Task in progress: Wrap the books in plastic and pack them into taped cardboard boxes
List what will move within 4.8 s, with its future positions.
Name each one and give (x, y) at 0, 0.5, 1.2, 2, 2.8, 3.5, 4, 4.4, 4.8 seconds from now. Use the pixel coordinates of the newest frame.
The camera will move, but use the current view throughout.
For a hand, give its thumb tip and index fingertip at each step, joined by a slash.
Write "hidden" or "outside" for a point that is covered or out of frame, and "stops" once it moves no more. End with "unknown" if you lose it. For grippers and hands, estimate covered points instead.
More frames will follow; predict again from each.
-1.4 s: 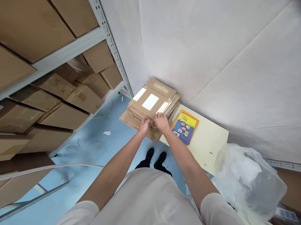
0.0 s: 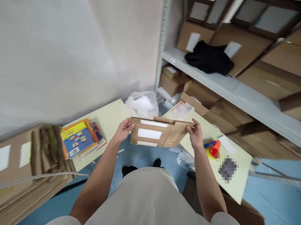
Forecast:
small cardboard box with white labels: (159, 132) (210, 132) (207, 114) (213, 122) (211, 127) (209, 125) (207, 126) stops
left hand: (137, 126)/(135, 124) (183, 119)/(178, 117) (190, 116)/(188, 113) (198, 118)/(195, 118) unknown
right hand: (187, 128)/(190, 121) (220, 146)/(220, 146) (214, 132)/(218, 130) (215, 138)/(218, 136) (213, 147)/(212, 139) (216, 135)/(228, 127) (213, 137)/(215, 133) (212, 139)/(213, 134) (213, 136)/(214, 133)

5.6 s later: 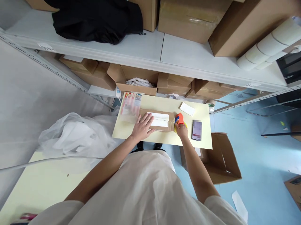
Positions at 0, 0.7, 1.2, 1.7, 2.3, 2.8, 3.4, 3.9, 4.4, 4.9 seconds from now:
small cardboard box with white labels: (157, 121) (154, 123) (147, 129) (147, 129) (147, 129) (147, 129) (147, 129) (146, 126) (157, 126) (158, 130)
orange and blue tape dispenser: (179, 121) (173, 113) (163, 119) (165, 119) (166, 120) (162, 121) (168, 121) (168, 122) (171, 125) (170, 129)
left hand: (155, 130)/(154, 117) (154, 130)/(154, 119) (150, 112)/(153, 113) (153, 108)/(156, 112) (154, 110)/(156, 113) (151, 112)/(151, 115) (137, 115)/(137, 117) (142, 119)/(136, 109) (147, 134)/(151, 111) (148, 138)/(150, 117)
right hand: (177, 123)/(177, 126) (182, 107)/(185, 117) (169, 112)/(175, 119) (171, 111)/(177, 119) (172, 113)/(177, 120) (168, 114)/(177, 121) (172, 115)/(181, 122) (173, 115)/(183, 122) (173, 120)/(178, 128) (171, 122)/(175, 128)

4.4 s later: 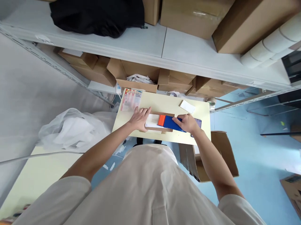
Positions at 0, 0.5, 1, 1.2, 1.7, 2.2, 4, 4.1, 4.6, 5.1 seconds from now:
small cardboard box with white labels: (157, 122) (158, 126) (158, 121) (159, 120) (159, 117) (160, 119) (152, 123) (152, 123) (151, 123) (153, 128)
orange and blue tape dispenser: (171, 122) (170, 126) (183, 126) (183, 126) (179, 125) (179, 126) (185, 126) stops
left hand: (147, 130)/(151, 108) (148, 135)/(151, 114) (148, 134)/(150, 113) (147, 134)/(149, 112) (169, 133)/(170, 116) (170, 134)/(170, 126) (141, 114)/(144, 112) (141, 114)/(143, 113) (141, 132)/(139, 119) (151, 122)/(144, 103)
right hand: (173, 118)/(178, 125) (171, 119)/(175, 126) (182, 122)/(189, 128) (185, 121)/(191, 127) (180, 121)/(185, 127) (178, 123)/(183, 127) (171, 121)/(170, 121) (171, 122)/(170, 120) (165, 139)/(171, 130) (174, 119)/(175, 119)

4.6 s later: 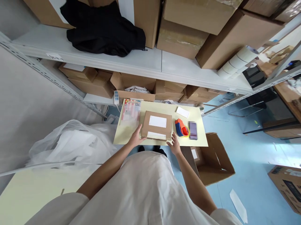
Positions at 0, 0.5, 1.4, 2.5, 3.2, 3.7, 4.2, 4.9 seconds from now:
plastic-wrapped book: (131, 112) (131, 112) (131, 112) (131, 110) (132, 109) (122, 105) (152, 98) (161, 117)
left hand: (146, 138)/(142, 126) (155, 126)/(148, 109) (150, 136)/(145, 122) (131, 117)/(124, 114) (128, 118)/(127, 117) (112, 114)/(112, 108) (133, 100)/(136, 95) (148, 114)/(154, 112)
right hand: (168, 142)/(172, 133) (176, 121)/(175, 122) (167, 140)/(174, 128) (168, 133)/(177, 120) (167, 134)/(177, 120) (167, 134)/(175, 119) (168, 132)/(176, 118) (168, 132)/(183, 118)

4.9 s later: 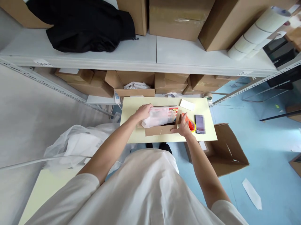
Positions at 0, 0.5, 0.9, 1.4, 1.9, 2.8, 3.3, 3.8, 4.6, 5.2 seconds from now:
orange and blue tape dispenser: (190, 124) (190, 124) (190, 124) (190, 124) (190, 124) (190, 124) (186, 121) (173, 112) (170, 114) (169, 115)
left hand: (147, 113)/(153, 109) (153, 117)/(158, 113) (142, 121)/(138, 113) (147, 134)/(148, 122) (145, 121)/(142, 113) (161, 128)/(157, 116) (161, 126)/(157, 116) (160, 130)/(159, 118) (160, 110)/(160, 112) (157, 111)/(159, 115)
right hand: (170, 129)/(187, 113) (170, 128)/(183, 112) (176, 122)/(185, 111) (177, 130)/(172, 122) (173, 120)/(177, 115) (178, 121)/(178, 115) (182, 126)/(182, 121) (179, 106)/(180, 112) (173, 108)/(175, 114) (171, 110)/(171, 115)

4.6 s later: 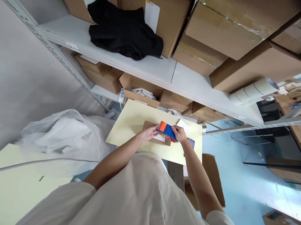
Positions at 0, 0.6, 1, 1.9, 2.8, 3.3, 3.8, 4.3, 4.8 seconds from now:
small cardboard box with white labels: (157, 134) (157, 134) (157, 134) hidden (158, 134) (152, 130) (151, 130) stops
orange and blue tape dispenser: (167, 131) (166, 132) (171, 133) (167, 134) (180, 140) (178, 140) (175, 140) (181, 142) (177, 144)
left hand: (159, 124)/(159, 126) (156, 124)/(156, 128) (139, 120)/(138, 123) unknown
right hand: (172, 127)/(171, 133) (169, 128)/(168, 132) (172, 129)/(172, 133) (169, 130)/(170, 134) (182, 137)/(182, 141) (178, 136)/(177, 142) (174, 137)/(175, 141) (171, 137)/(169, 137) (175, 139)/(174, 141)

